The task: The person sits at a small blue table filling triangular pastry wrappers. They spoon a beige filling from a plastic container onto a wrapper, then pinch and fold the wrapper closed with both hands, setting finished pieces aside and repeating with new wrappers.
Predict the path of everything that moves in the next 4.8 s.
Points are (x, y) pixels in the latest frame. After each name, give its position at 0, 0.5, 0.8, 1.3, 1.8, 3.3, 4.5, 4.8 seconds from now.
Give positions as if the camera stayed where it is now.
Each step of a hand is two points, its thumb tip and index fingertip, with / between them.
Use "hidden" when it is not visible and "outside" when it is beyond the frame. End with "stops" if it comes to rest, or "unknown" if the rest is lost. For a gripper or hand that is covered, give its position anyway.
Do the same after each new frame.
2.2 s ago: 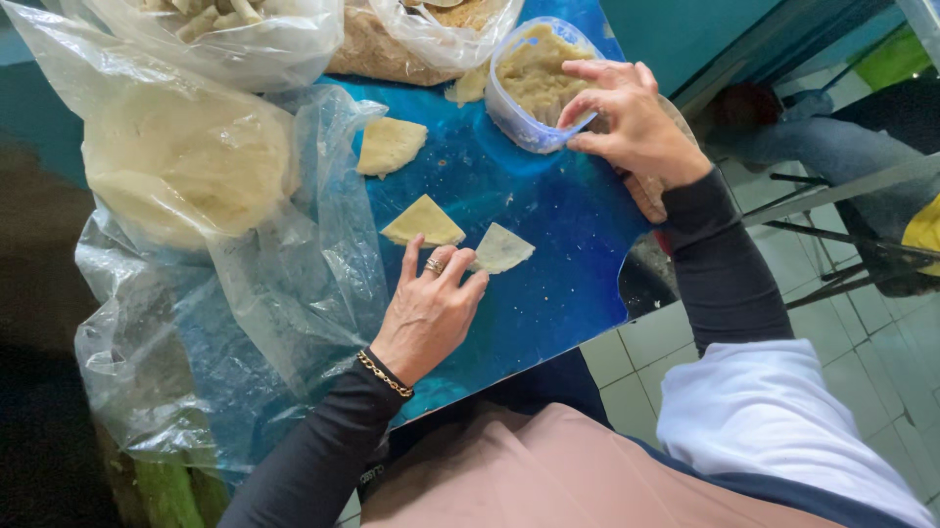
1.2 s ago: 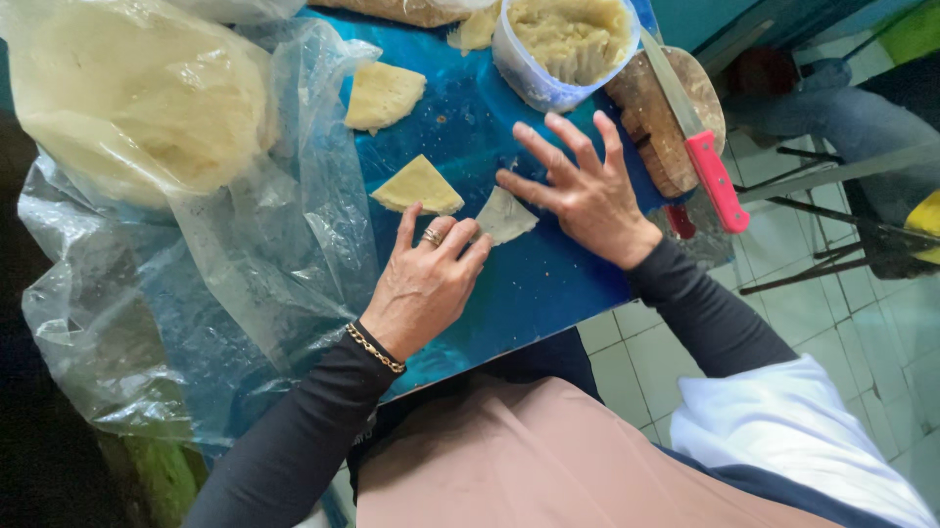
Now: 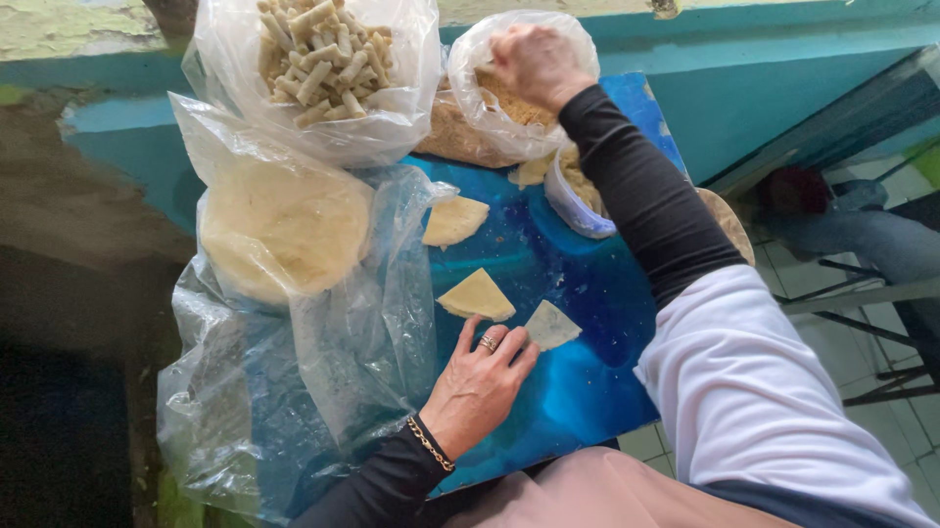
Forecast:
small white plastic spoon: (501, 96) (495, 98) (527, 66) (583, 316) (583, 336) hidden hidden hidden
left hand: (515, 371)/(530, 346) (515, 372)/(531, 346) (517, 373)/(531, 349) (516, 355)/(530, 329) (533, 361)/(558, 332) (520, 350)/(513, 342) (539, 349)/(528, 342) (541, 362)/(543, 352)
right hand: (494, 54)/(501, 50) (515, 75)/(509, 75) (568, 46)/(562, 49) (613, 290)/(605, 288) (610, 332)/(602, 321) (585, 133)/(583, 137) (562, 350)/(567, 338) (561, 366)/(561, 342)

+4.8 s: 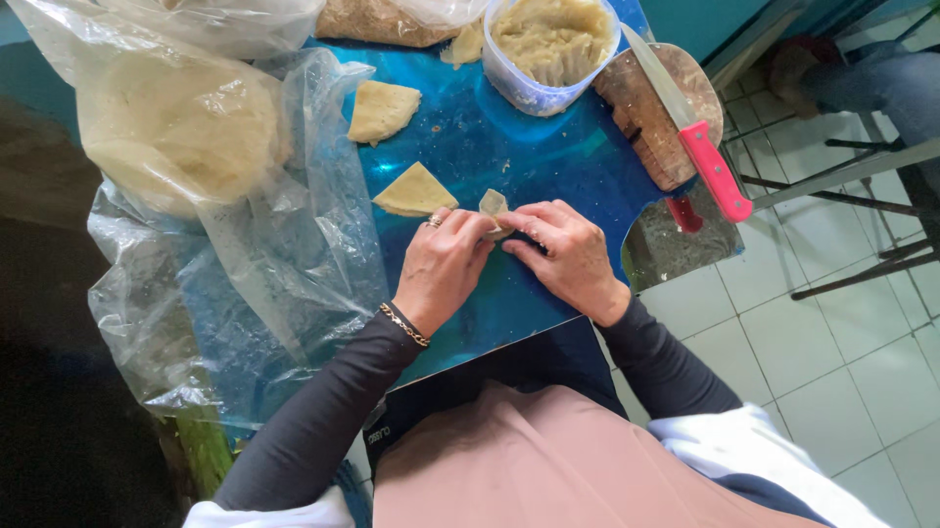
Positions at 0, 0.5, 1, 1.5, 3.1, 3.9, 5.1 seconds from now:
thin triangular pastry wrapper: hidden hidden hidden hidden hidden (449, 161) (492, 209)
left hand: (489, 244)/(488, 232) (487, 209)/(479, 205) (488, 220)/(488, 216) (488, 211)/(483, 211) (416, 200)/(403, 186) (412, 208)/(407, 152) (421, 206)/(423, 164)
right hand: (508, 244)/(505, 220) (500, 214)/(501, 207) (496, 209)/(503, 198) (497, 199)/(504, 196) (353, 19)/(368, 19) (468, 156)/(461, 163) (510, 235)/(501, 226)

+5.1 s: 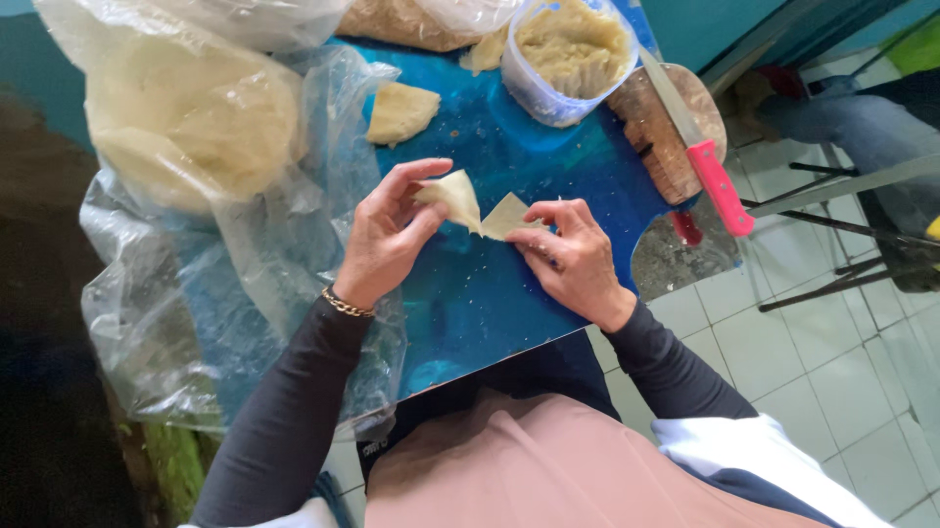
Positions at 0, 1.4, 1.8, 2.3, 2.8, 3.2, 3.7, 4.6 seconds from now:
stack of triangular pastry wrappers: (452, 197) (415, 205) stops
left hand: (443, 212)/(447, 170) (479, 268)/(498, 237) (478, 271)/(495, 239) (483, 272)/(492, 252) (477, 262)/(474, 250) (476, 260)/(472, 250) (470, 249)/(471, 235) (464, 240)/(465, 228)
right hand: (526, 245)/(519, 235) (557, 203)/(515, 198) (549, 193)/(507, 190) (575, 61)/(554, 50) outside outside outside unknown

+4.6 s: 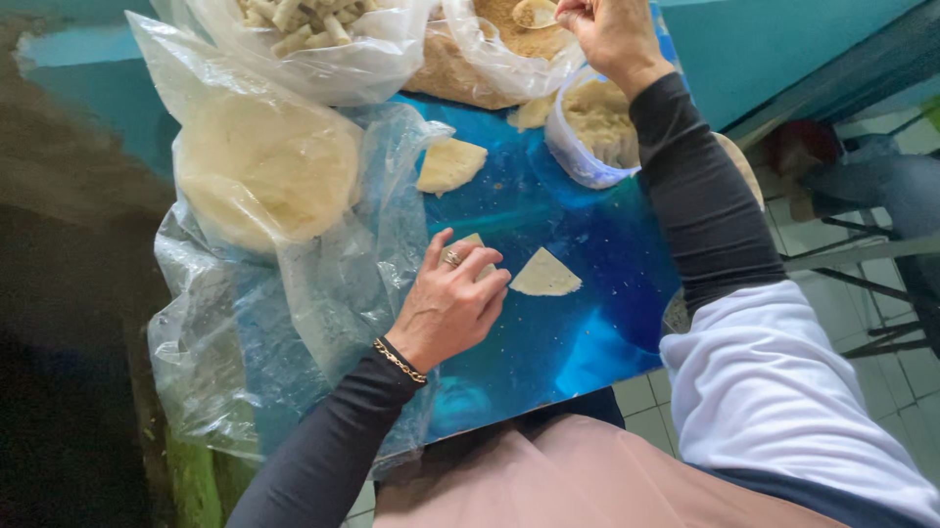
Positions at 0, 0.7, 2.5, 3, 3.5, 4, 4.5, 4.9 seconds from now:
left hand: (499, 292)/(502, 280) (517, 300)/(538, 263) (515, 288)/(508, 283) (519, 281)/(513, 279) (530, 290)/(526, 281) (530, 293)/(530, 287) (527, 269)/(521, 265) (530, 282)/(525, 278)

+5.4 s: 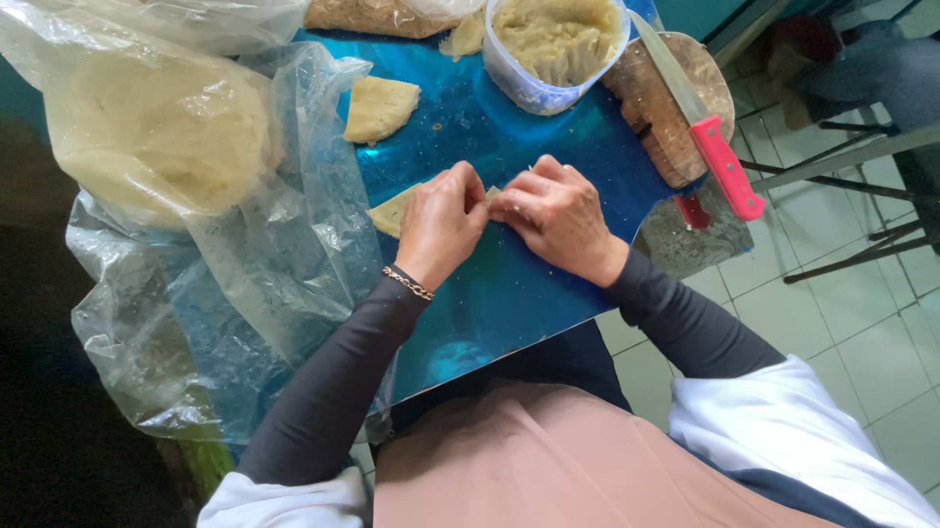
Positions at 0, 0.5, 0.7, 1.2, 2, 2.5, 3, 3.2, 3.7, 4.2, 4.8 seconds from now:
thin triangular pastry wrapper: (492, 201) (493, 202) (491, 199) (489, 189) (449, 163) (333, 130) hidden hidden hidden hidden hidden
stack of triangular pastry wrappers: (391, 213) (391, 213) (391, 213) (391, 213) (391, 213) (391, 213) (391, 213) (404, 227) (395, 197) (398, 195) (406, 193)
left hand: (483, 200)/(474, 196) (485, 196)/(482, 196) (481, 195)/(478, 193) (482, 195)/(482, 189) (434, 175)/(427, 168) (332, 150)/(317, 141) (401, 207)/(395, 193) (410, 206)/(394, 200) (393, 175)/(377, 177) (404, 178)/(389, 147) (414, 180)/(407, 154)
right hand: (498, 218)/(501, 208) (499, 213)/(503, 199) (494, 203)/(501, 194) (509, 192)/(501, 183) (454, 171)/(450, 143) (367, 109)/(351, 110) unknown

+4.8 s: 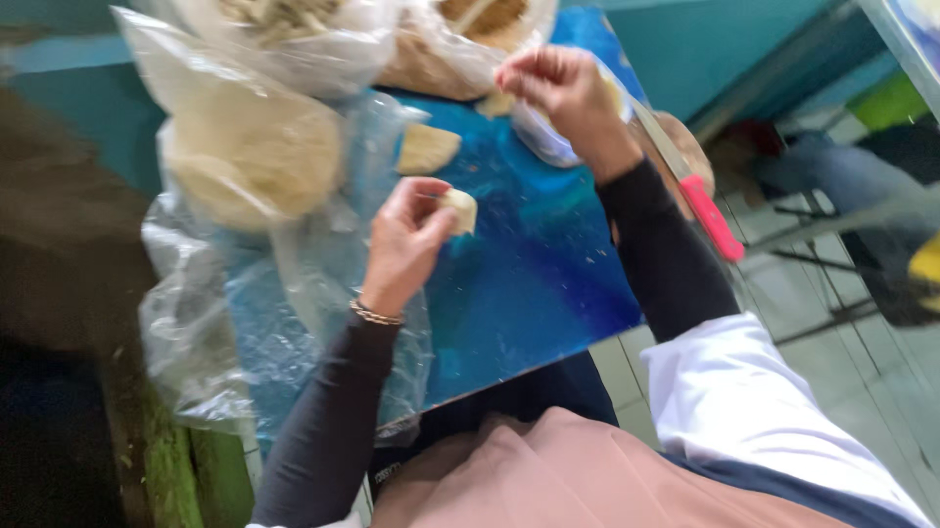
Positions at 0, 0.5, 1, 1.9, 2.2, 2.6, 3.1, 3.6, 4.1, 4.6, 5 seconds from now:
stack of triangular pastry wrappers: (458, 211) (449, 202) (465, 211) (499, 270) (495, 268) (495, 268) (495, 268) (495, 268) (495, 268) (487, 269) (503, 246)
left hand: (451, 211)/(447, 189) (454, 207)/(450, 188) (458, 218)/(458, 197) (478, 264)/(477, 241) (471, 257)/(469, 233) (470, 257)/(469, 234) (468, 256)/(468, 234) (465, 249)/(464, 228) (464, 248)/(462, 233) (463, 241)/(455, 239) (490, 245)/(480, 240)
right hand: (510, 80)/(506, 81) (440, 20)/(422, 21) (604, 157)/(599, 162) (638, 239)/(627, 215) (606, 152)/(606, 111) (618, 214)/(607, 182) (629, 278)/(599, 252) (625, 213)/(612, 184) (612, 181)/(606, 152) (503, 254)/(505, 252) (522, 223)/(513, 223)

